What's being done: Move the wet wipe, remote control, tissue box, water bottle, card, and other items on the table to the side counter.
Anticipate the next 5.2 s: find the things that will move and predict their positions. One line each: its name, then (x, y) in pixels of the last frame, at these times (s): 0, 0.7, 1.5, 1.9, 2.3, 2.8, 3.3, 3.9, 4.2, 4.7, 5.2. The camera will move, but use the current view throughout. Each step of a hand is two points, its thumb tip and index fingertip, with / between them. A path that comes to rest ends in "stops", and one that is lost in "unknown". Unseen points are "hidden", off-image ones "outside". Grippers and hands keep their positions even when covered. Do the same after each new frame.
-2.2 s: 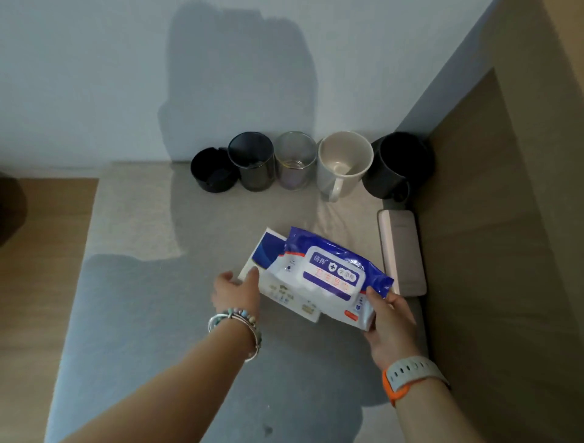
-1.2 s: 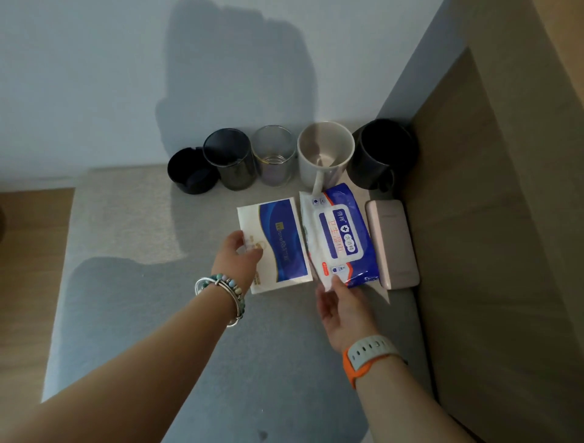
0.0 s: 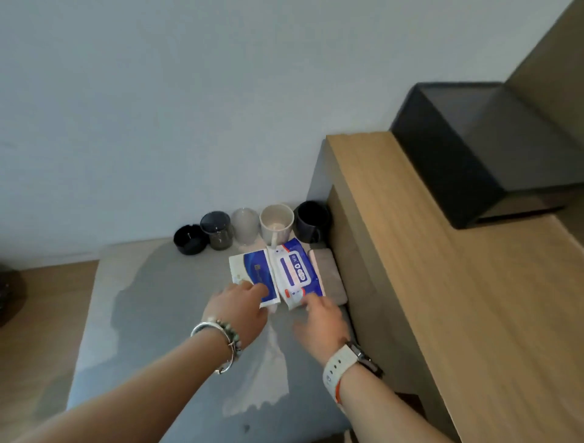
left hand: (265, 297)/(267, 283) outside unknown
right hand: (292, 315)/(298, 300) outside unknown

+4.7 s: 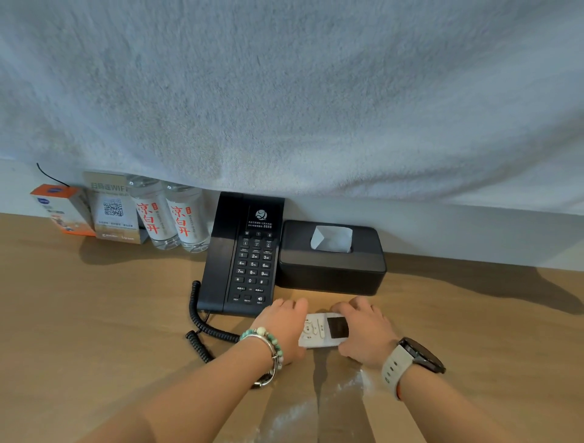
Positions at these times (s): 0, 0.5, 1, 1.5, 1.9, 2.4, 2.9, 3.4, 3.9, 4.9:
white remote control: (318, 330) (276, 285) (113, 310) outside outside outside hidden hidden outside hidden
left hand: (305, 339)/(303, 310) (265, 314)/(256, 275) (99, 349)/(101, 299) outside unknown
right hand: (335, 339)/(328, 304) (308, 284)/(304, 261) (148, 264)/(137, 279) outside outside outside unknown

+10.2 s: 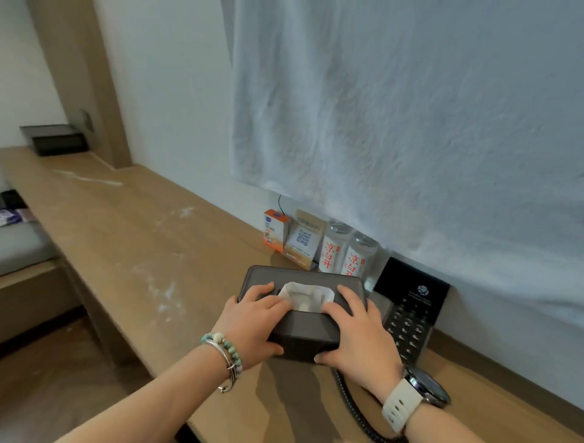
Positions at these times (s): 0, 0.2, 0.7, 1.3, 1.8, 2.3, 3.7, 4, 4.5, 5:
black tissue box: (304, 311) (214, 296) (16, 297) outside outside outside outside outside outside outside
left hand: (287, 342)/(297, 297) (198, 326)/(209, 282) outside/(8, 285) outside outside outside outside outside outside outside
right hand: (312, 355)/(315, 304) (223, 335)/(228, 289) (29, 329)/(36, 283) outside outside outside outside outside outside outside

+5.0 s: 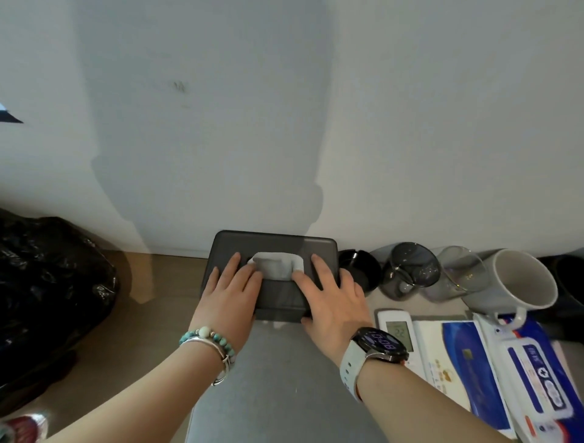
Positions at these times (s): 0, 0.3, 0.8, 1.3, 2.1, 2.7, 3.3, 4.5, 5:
left hand: (237, 335)/(252, 288) (272, 358)/(286, 296) unknown
right hand: (303, 308)/(294, 263) (329, 328)/(330, 265) unknown

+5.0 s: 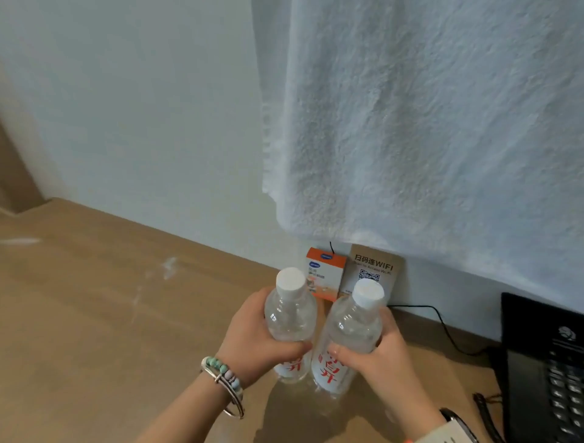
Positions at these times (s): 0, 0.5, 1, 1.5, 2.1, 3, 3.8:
clear water bottle with white cap: (291, 324) outside outside outside outside outside outside
clear water bottle with white cap: (347, 336) (107, 325) outside outside outside outside outside
left hand: (310, 345)/(297, 304) (21, 350)/(21, 328) outside outside outside outside outside
right hand: (326, 354)/(346, 308) (67, 357)/(91, 294) outside outside outside outside outside

